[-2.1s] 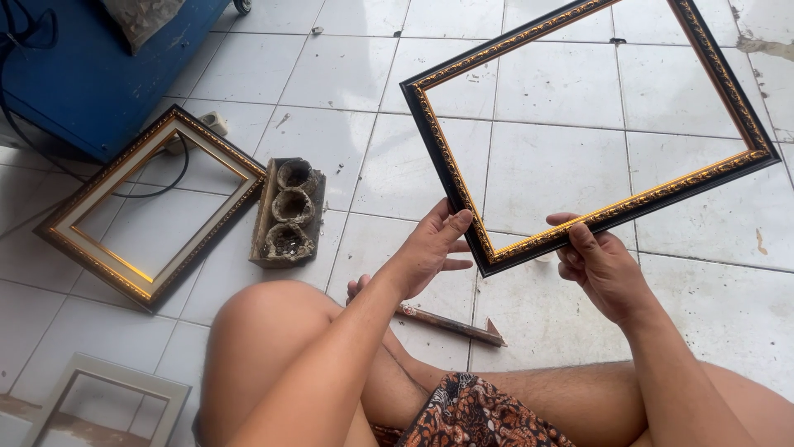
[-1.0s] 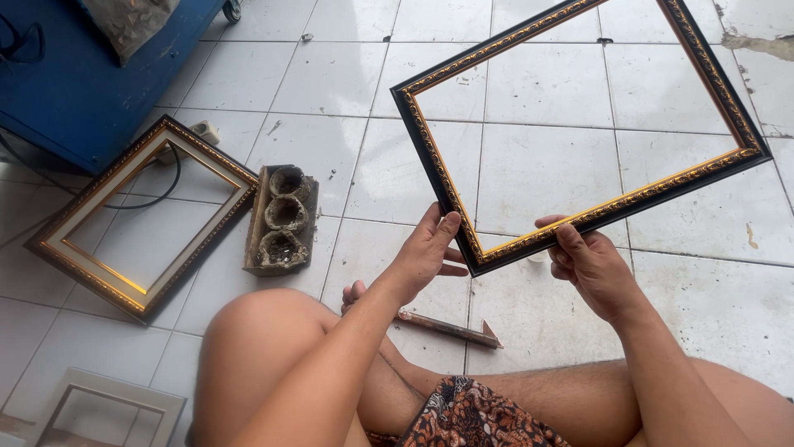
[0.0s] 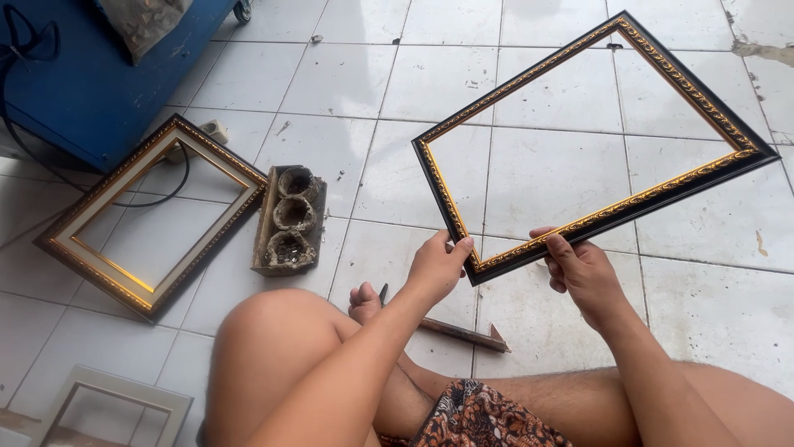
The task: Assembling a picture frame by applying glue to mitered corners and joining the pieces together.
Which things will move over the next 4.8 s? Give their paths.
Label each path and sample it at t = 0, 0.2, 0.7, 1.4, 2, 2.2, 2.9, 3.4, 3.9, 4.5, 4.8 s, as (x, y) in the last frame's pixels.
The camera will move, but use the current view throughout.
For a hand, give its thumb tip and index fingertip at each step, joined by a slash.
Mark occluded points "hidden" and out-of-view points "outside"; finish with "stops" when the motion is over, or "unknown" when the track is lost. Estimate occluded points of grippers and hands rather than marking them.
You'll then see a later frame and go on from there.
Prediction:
black and gold picture frame with white back: (581, 149) (592, 158) (624, 144) (451, 113) (390, 172) (391, 179) (449, 198) stops
small white glue bottle: (547, 260) (547, 260) (547, 260) (547, 260) (540, 259) (539, 258) (522, 292) (514, 296) stops
left hand: (467, 240)/(460, 244) (475, 252)/(461, 251) (495, 262)/(479, 236) (470, 234)/(460, 206) (430, 236)/(407, 228) (427, 237)/(405, 232) (451, 257)/(418, 247) stops
right hand: (553, 235)/(533, 236) (555, 227)/(534, 227) (543, 228)/(532, 226) (580, 217)/(578, 199) (543, 261)/(544, 249) (534, 257)/(536, 258) (510, 306)/(515, 302) (502, 311)/(507, 306) stops

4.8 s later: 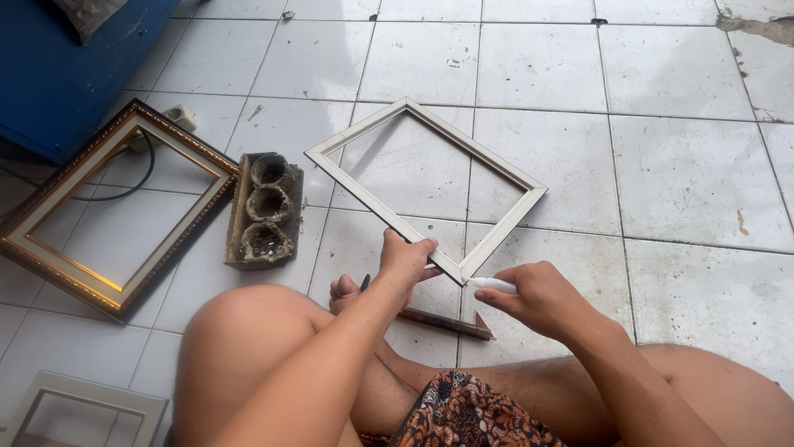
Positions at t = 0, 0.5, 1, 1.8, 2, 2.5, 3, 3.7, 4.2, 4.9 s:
black and gold picture frame with white back: (429, 184) (429, 184) (429, 182) (428, 177) (429, 159) (553, 107) (538, 117) (558, 167) (528, 185) (444, 197)
small white glue bottle: (494, 284) (494, 284) (496, 284) (540, 259) stops
left hand: (430, 244)/(396, 233) (430, 244)/(394, 234) (430, 243)/(395, 232) (423, 227)/(404, 222) (432, 217)/(414, 207) (492, 229)/(498, 203) (458, 212)/(446, 208) (441, 200)/(439, 193) (472, 238)/(484, 231) (354, 198)/(389, 195)
right hand: (482, 295)/(489, 294) (480, 294)/(490, 294) (481, 294)/(490, 293) (560, 271)/(541, 244) (585, 230)/(596, 192) (514, 222)/(495, 223) (528, 226)/(499, 226) (659, 209)/(628, 202) (575, 216)/(552, 210) (558, 222)/(533, 218)

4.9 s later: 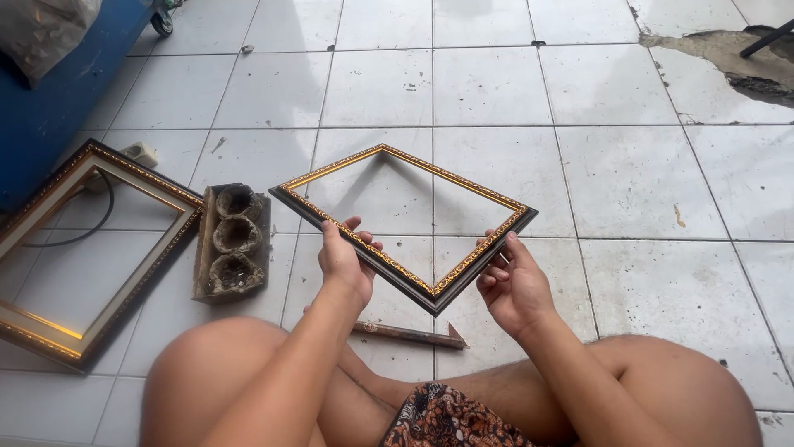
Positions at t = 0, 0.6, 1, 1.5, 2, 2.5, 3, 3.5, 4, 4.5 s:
black and gold picture frame with white back: (406, 217) (463, 181) (400, 186) (444, 157) (512, 112) (566, 104) (596, 163) (543, 287) (577, 271) (552, 287)
small white glue bottle: (499, 273) (499, 273) (499, 273) (499, 273) (499, 273) (499, 273) (499, 273) (499, 273) (484, 260) (460, 287)
left hand: (319, 223)/(354, 218) (395, 227)/(415, 251) (348, 205)/(359, 195) (402, 232)/(385, 213) (425, 238)/(384, 191) (421, 260)/(377, 195) (432, 268)/(422, 241) (397, 264)/(398, 249) (405, 273)/(414, 256) (417, 278)/(423, 261)
right hand: (513, 233)/(491, 231) (470, 247)/(466, 227) (440, 300)/(425, 253) (464, 240)/(454, 235) (462, 251)/(457, 242) (452, 260)/(454, 251) (429, 276)/(436, 257) (524, 263)/(531, 240) (477, 265)/(475, 254) (454, 299)/(454, 289)

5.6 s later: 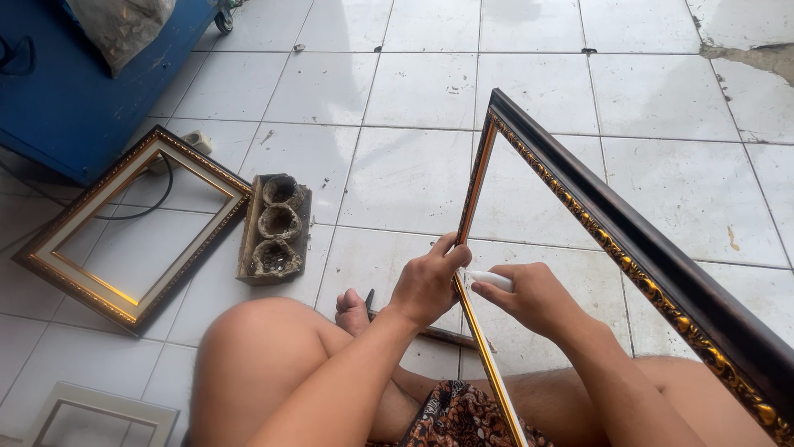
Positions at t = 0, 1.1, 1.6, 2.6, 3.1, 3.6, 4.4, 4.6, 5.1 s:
black and gold picture frame with white back: (602, 298) (611, 292) (627, 282) (566, 148) (549, 148) (551, 141) (453, 132) (411, 151) (427, 190)
small white glue bottle: (491, 281) (501, 278) (523, 273) stops
left hand: (451, 280)/(464, 264) (451, 282)/(463, 264) (453, 285)/(460, 261) (449, 227)/(450, 231) (464, 235)/(451, 243) (459, 234)/(451, 241) (450, 250)/(444, 216) (432, 245)/(421, 216) (433, 254)/(417, 242)
right hand: (481, 290)/(482, 284) (491, 284)/(494, 285) (528, 282)/(522, 264) (548, 240)/(523, 238) (561, 235)/(533, 238) (552, 239)/(528, 239) (495, 245)/(484, 247) (485, 258)/(462, 289) (515, 242)/(510, 289)

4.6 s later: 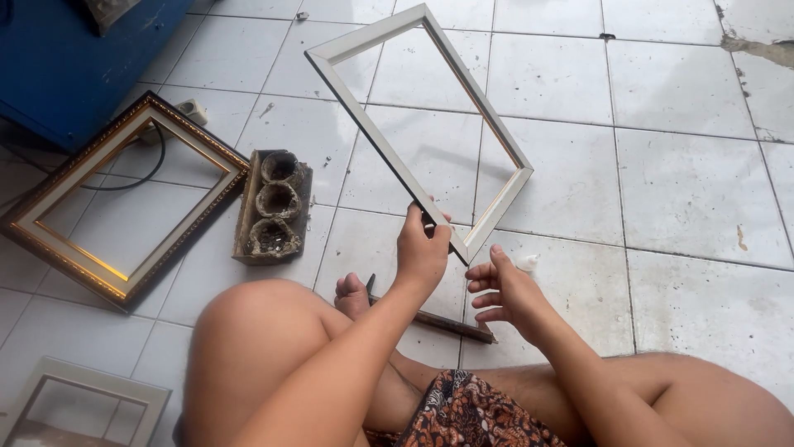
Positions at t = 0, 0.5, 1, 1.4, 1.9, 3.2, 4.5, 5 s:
black and gold picture frame with white back: (424, 130) (438, 173) (439, 176) stops
small white glue bottle: (527, 263) (529, 261) (530, 258) (506, 270) (501, 277) (501, 276) (570, 255) (570, 255)
left hand: (442, 231)/(431, 201) (442, 241)/(424, 226) (441, 242)/(426, 232) (440, 244)/(421, 233) (441, 243)/(419, 233) (441, 245)/(419, 233) (443, 248)/(420, 240) (443, 249)/(418, 243)
right hand: (495, 247)/(469, 277) (528, 231)/(519, 279) (524, 259)/(524, 246) (494, 284)/(501, 285) (486, 287)/(497, 284) (485, 281)/(497, 293) (577, 289)/(581, 285) (491, 314)/(516, 317)

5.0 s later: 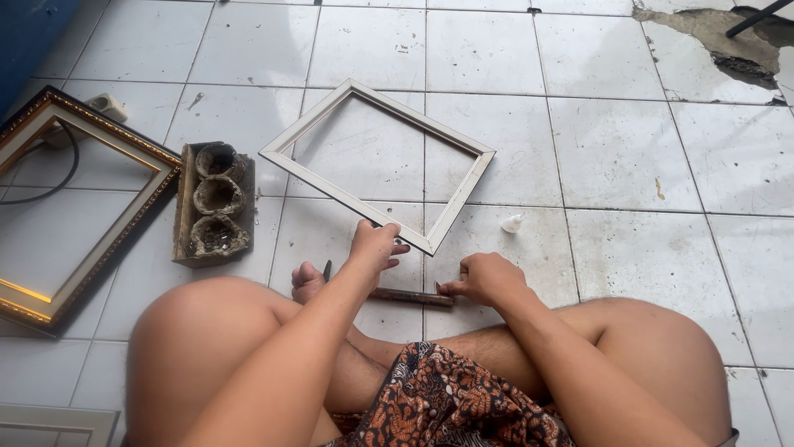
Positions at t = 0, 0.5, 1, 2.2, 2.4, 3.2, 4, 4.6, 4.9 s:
small brown triangular sandpaper scrap: (442, 288) hidden hidden (464, 267) (460, 272) (454, 268) (439, 237) stops
right hand: (446, 288)/(470, 289) (450, 278)/(456, 276) (455, 278)/(462, 265) (466, 279)/(469, 267) (461, 284)/(468, 275) (457, 278)/(460, 275) (441, 238)/(447, 236) stops

